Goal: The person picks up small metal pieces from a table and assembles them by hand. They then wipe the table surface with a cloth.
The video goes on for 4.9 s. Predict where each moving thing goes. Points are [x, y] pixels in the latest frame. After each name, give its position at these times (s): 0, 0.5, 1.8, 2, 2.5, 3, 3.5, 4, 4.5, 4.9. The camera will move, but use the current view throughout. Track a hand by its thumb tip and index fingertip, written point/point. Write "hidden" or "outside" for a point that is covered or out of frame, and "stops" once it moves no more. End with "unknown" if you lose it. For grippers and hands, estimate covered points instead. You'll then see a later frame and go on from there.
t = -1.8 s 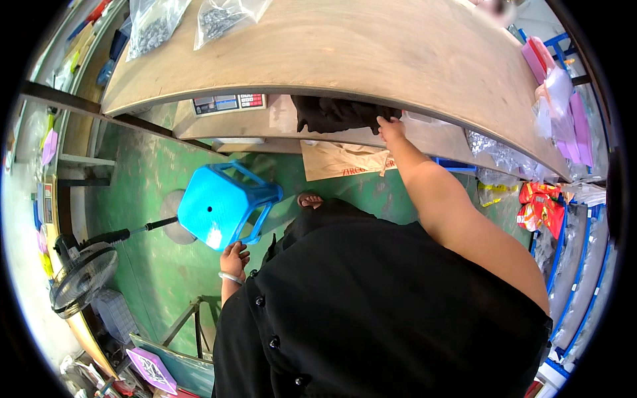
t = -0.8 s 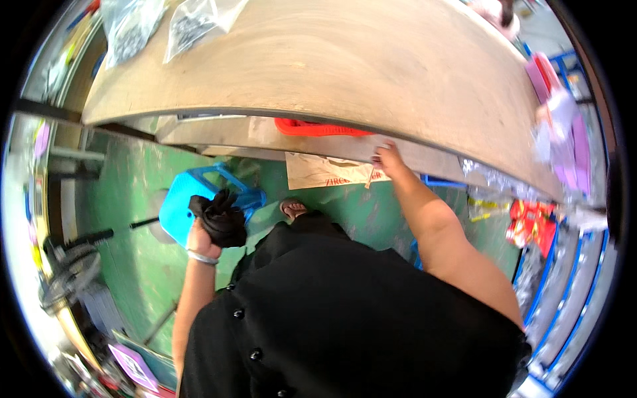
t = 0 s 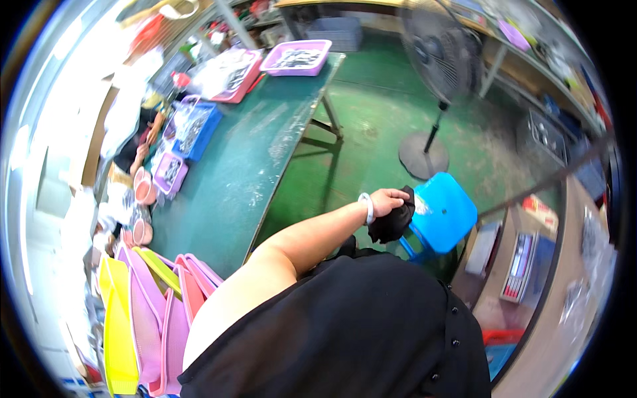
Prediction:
black cloth: [393, 219] [322, 175] [273, 85] [274, 85] [248, 99] [231, 115] [232, 166] [221, 156] [214, 185] [196, 170]
clear plastic container: hidden [327, 120] [236, 215] [251, 246] [301, 293] [313, 289] [328, 281] [372, 297] [349, 290] [352, 321]
left hand: [403, 201]/[408, 197] [303, 130]/[331, 138] [257, 216]/[263, 212] [273, 244]/[277, 241] [327, 286]/[330, 288] [333, 284]/[337, 280] [350, 276]/[353, 270] [394, 292]/[393, 290] [366, 286]/[368, 286] [371, 316]/[372, 312]
right hand: [464, 322]/[469, 319] [352, 159]/[339, 147] [279, 88]/[274, 74] [279, 93]/[272, 80] [256, 101]/[248, 97] [238, 116]/[230, 113] [237, 158]/[227, 162] [227, 154]/[218, 157] [218, 178]/[210, 183] [201, 169]/[194, 168]

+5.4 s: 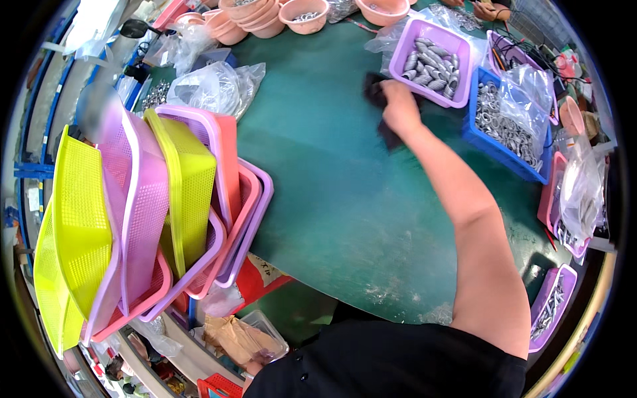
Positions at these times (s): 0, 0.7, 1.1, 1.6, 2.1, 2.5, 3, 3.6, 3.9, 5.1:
black cloth: [380, 97] [335, 51] [279, 146] [264, 114] [328, 79] [328, 119] [317, 139] [283, 215] [274, 227] [373, 235]
clear plastic container: [263, 336] [268, 359] [268, 346] [271, 354] [278, 352] [284, 344] [292, 320] [308, 284] [310, 285] [347, 294]
left hand: [261, 353]/[264, 348] [276, 376]/[278, 375] [281, 374]/[277, 371] [285, 378]/[283, 376] [284, 372]/[284, 370] [286, 367]/[285, 364] [293, 339]/[293, 332] [306, 304]/[301, 294] [308, 307]/[302, 294] [342, 314]/[336, 297]
right hand: [389, 106]/[382, 90] [339, 59]/[331, 44] [295, 152]/[276, 155] [272, 124]/[256, 121] [336, 76]/[318, 72] [348, 128]/[326, 125] [331, 150]/[307, 143] [297, 221]/[278, 219] [291, 231]/[272, 231] [394, 225]/[369, 222]

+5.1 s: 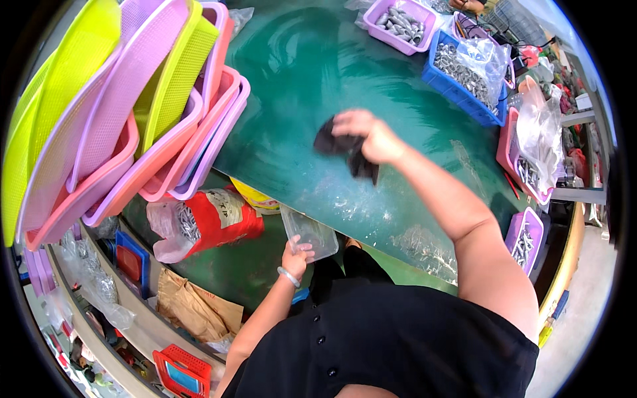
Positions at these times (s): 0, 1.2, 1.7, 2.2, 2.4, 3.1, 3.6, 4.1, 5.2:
black cloth: [341, 145] [333, 151] [403, 114] [450, 141] [442, 139] [355, 188] [346, 180] [297, 146] [350, 240]
clear plastic container: [310, 232] [311, 245] [310, 245] [312, 243] [310, 240] [324, 236] [332, 233] [326, 231] [349, 245]
left hand: [304, 254]/[298, 236] [310, 263]/[304, 243] [306, 263]/[302, 245] [306, 263]/[304, 246] [308, 263]/[305, 247] [325, 258]/[319, 242] [335, 254]/[326, 240] [330, 255]/[320, 240] [344, 266]/[339, 251]
right hand: [361, 137]/[338, 130] [344, 162]/[329, 158] [411, 129]/[401, 114] [451, 148]/[454, 133] [438, 153]/[446, 138] [373, 199]/[365, 181] [364, 188]/[348, 177] [313, 154]/[292, 145] [368, 235]/[349, 237]

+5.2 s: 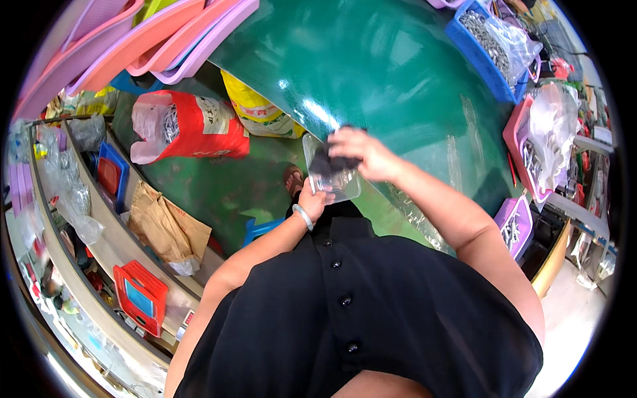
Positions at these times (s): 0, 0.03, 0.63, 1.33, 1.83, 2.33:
black cloth: [333, 157] [334, 143] [392, 139] [375, 154] [497, 179] [398, 180]
clear plastic container: [331, 171] [332, 170] [330, 179] [328, 179] [320, 177] [325, 174]
left hand: [322, 192]/[320, 175] [323, 192]/[320, 176] [322, 200]/[325, 183] [319, 200]/[327, 191] [312, 203]/[317, 196] [314, 199]/[323, 186]
right hand: [354, 158]/[334, 152] [357, 147]/[337, 139] [406, 161]/[404, 142] [378, 172]/[378, 154] [490, 181]/[495, 177] [401, 202]/[407, 187]

